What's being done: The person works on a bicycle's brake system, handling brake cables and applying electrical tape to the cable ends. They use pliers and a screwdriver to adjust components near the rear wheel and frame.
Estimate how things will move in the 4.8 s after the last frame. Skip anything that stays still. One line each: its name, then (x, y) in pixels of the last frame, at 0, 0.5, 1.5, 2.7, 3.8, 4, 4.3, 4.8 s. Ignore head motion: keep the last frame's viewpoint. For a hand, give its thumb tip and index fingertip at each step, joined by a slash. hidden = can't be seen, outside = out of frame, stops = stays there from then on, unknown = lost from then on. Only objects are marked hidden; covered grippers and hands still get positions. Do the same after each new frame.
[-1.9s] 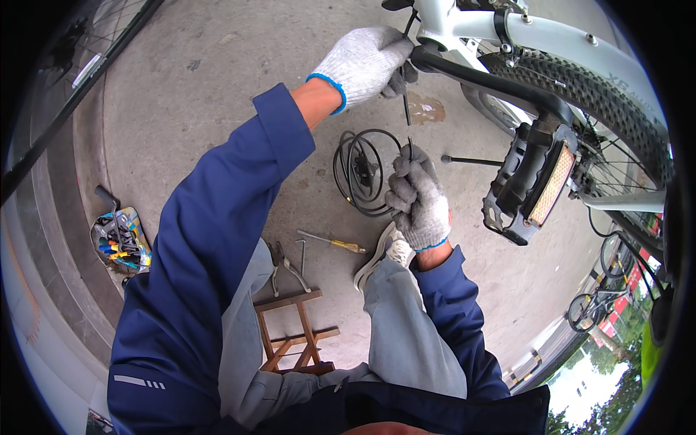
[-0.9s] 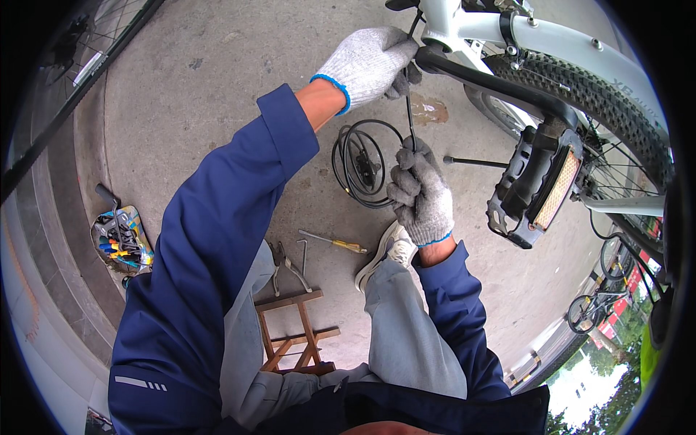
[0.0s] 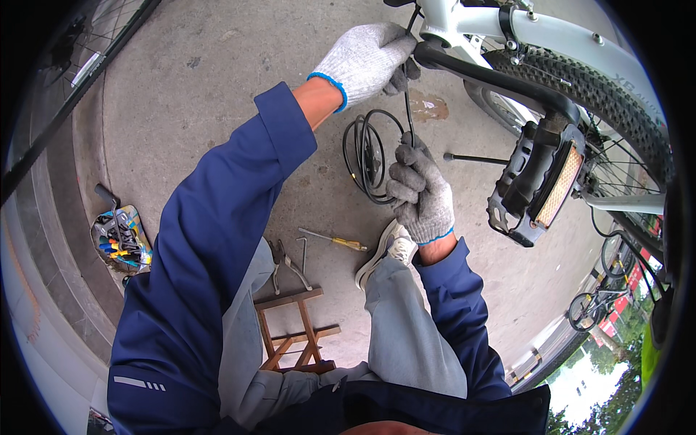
coiled black brake cable with lever: (368, 157) (368, 156) (367, 155) (367, 154) (366, 155) (366, 154) (357, 178) (330, 215)
bicycle's black brake cable housing: (408, 102) (406, 102) (406, 102) (406, 102) (406, 101) (405, 101) (403, 22) (388, 42)
left hand: (411, 41)/(412, 56) (412, 41)/(413, 57) (413, 41)/(413, 58) (413, 42)/(413, 58) (412, 41)/(412, 58) (412, 42)/(413, 59) (393, 46)/(390, 41) (193, 288)/(200, 284)
right hand: (417, 154)/(411, 139) (417, 154)/(407, 138) (412, 153)/(407, 140) (412, 153)/(406, 138) (410, 151)/(404, 138) (410, 153)/(405, 141) (399, 182)/(391, 169) (357, 216)/(349, 202)

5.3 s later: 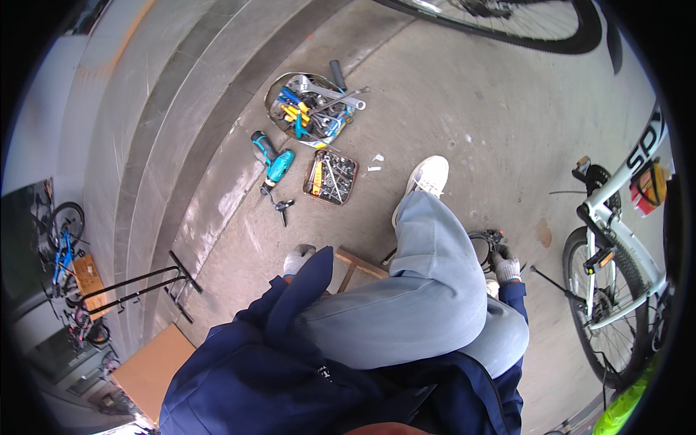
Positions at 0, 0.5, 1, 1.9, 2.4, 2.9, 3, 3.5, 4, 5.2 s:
coiled black brake cable with lever: (483, 248) (516, 239) (502, 260) (490, 273) (492, 270) (496, 275) (497, 274) (495, 265) (460, 252) (460, 252)
roll of black electrical tape: hidden hidden hidden hidden hidden hidden hidden (358, 99) (517, 297) (513, 290)
left hand: (313, 250)/(312, 249) (310, 216)/(308, 217) (342, 103)/(341, 92) (332, 115)/(334, 112) (335, 109)/(327, 108) (315, 88)/(311, 96) (310, 84)/(306, 91) (345, 93)/(354, 91) (504, 307)/(511, 295) (505, 304)/(508, 289)
right hand: (493, 250)/(492, 247) (535, 235)/(534, 231) (528, 275)/(530, 270) (506, 289)/(507, 284) (505, 288)/(507, 281) (507, 295)/(510, 290) (509, 296)/(511, 289) (502, 275)/(504, 265) (531, 225)/(532, 219) (563, 185)/(560, 187)

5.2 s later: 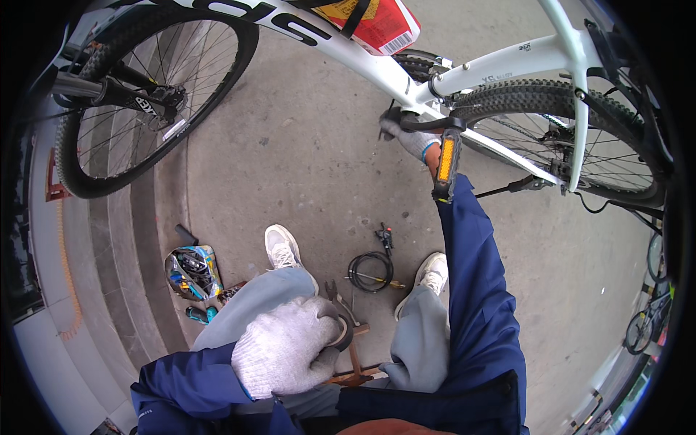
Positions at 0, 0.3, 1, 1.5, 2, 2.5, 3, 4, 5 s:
roll of black electrical tape: (340, 332) (344, 332) (352, 333) (354, 334) (356, 334) (356, 334) (337, 250) (364, 213) (363, 203)
bicycle's black brake cable housing: (384, 122) (385, 125) (381, 128) (380, 130) (382, 134) (385, 136) (374, 107) stops
left hand: (329, 357)/(333, 335) (331, 355)/(336, 335) (338, 355)/(340, 337) (338, 356)/(341, 337) (344, 355)/(346, 334) (346, 356)/(347, 337) (322, 256)/(324, 248) (342, 204)/(370, 208) (346, 201)/(370, 201)
right hand: (382, 119)/(387, 121) (384, 123)/(385, 126) (380, 123)/(383, 125) (383, 129)/(383, 133) (382, 134)/(382, 139) (379, 169)/(378, 169) (386, 227)/(391, 225) (379, 238)/(379, 210) (352, 208)/(358, 192)

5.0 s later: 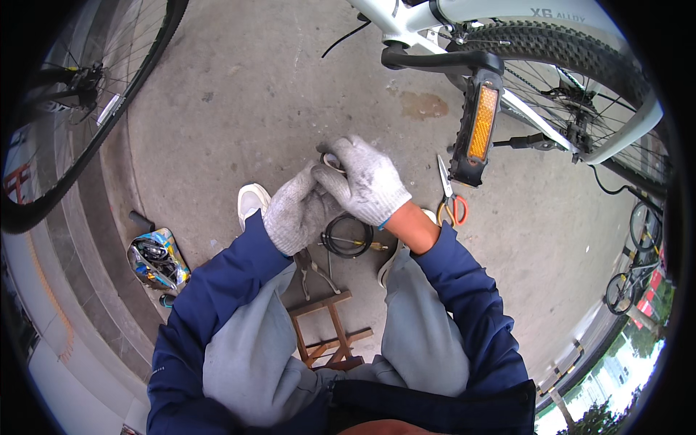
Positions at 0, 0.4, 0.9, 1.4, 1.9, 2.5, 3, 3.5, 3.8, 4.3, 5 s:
roll of black electrical tape: (333, 164) (336, 168) (334, 172) (316, 160) (339, 177) (337, 167) (331, 171) (333, 172) (335, 166) (333, 174) (331, 177)
left hand: (309, 164)/(343, 161) (320, 166)/(328, 163) (325, 187)/(324, 170) (303, 165)/(324, 174) (318, 171)/(336, 184) (308, 169)/(316, 163) (320, 189)/(315, 160) (327, 192)/(319, 161) (320, 189)/(311, 156) (310, 187)/(311, 153) (307, 180)/(314, 151)
right hand: (319, 173)/(325, 150) (343, 143)/(328, 138) (356, 151)/(346, 137) (359, 143)/(363, 143) (353, 147)/(349, 135) (342, 181)/(337, 154) (346, 182)/(343, 149) (352, 180)/(350, 154) (350, 183)/(351, 158) (340, 202)/(342, 166) (336, 204)/(332, 163)

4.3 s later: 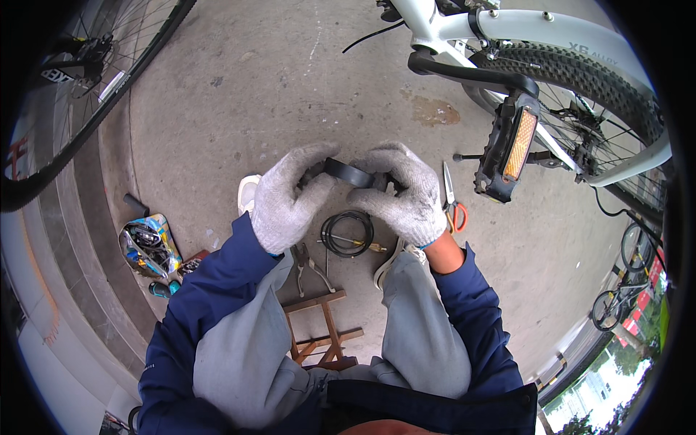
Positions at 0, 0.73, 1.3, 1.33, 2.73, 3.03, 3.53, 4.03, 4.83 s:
left hand: (323, 184)/(326, 149) (320, 176)/(329, 147) (330, 190)/(337, 166) (330, 189)/(339, 167) (332, 201)/(335, 169) (327, 206)/(334, 171) (326, 207)/(337, 175) stops
right hand: (353, 202)/(359, 165) (349, 204)/(350, 161) (350, 207)/(341, 174) (350, 208)/(343, 174) (359, 200)/(354, 168) (359, 193)/(354, 177) (365, 194)/(353, 180) stops

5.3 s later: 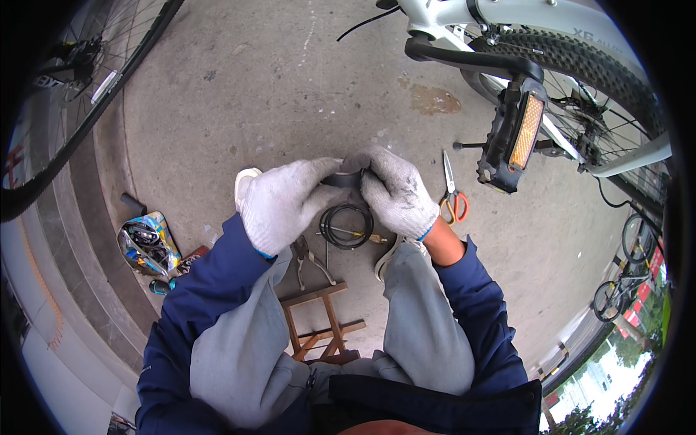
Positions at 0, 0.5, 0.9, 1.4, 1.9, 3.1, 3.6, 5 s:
roll of black electrical tape: (343, 177) (283, 148) (276, 146) (276, 146) (276, 146) (280, 147) (344, 198) (342, 181)
left hand: (328, 194)/(336, 166) (282, 167)/(277, 155) (333, 157)/(345, 160) (271, 143)/(287, 154) (289, 138)/(313, 136) (278, 164)/(273, 155) (316, 217)/(327, 193) (313, 194)/(321, 164)
right hand: (368, 179)/(354, 164) (374, 170)/(369, 163) (339, 155)/(344, 141) (325, 183)/(313, 155) (348, 164)/(320, 140) (329, 207)/(319, 203) (352, 206)/(346, 180) (352, 203)/(351, 170)

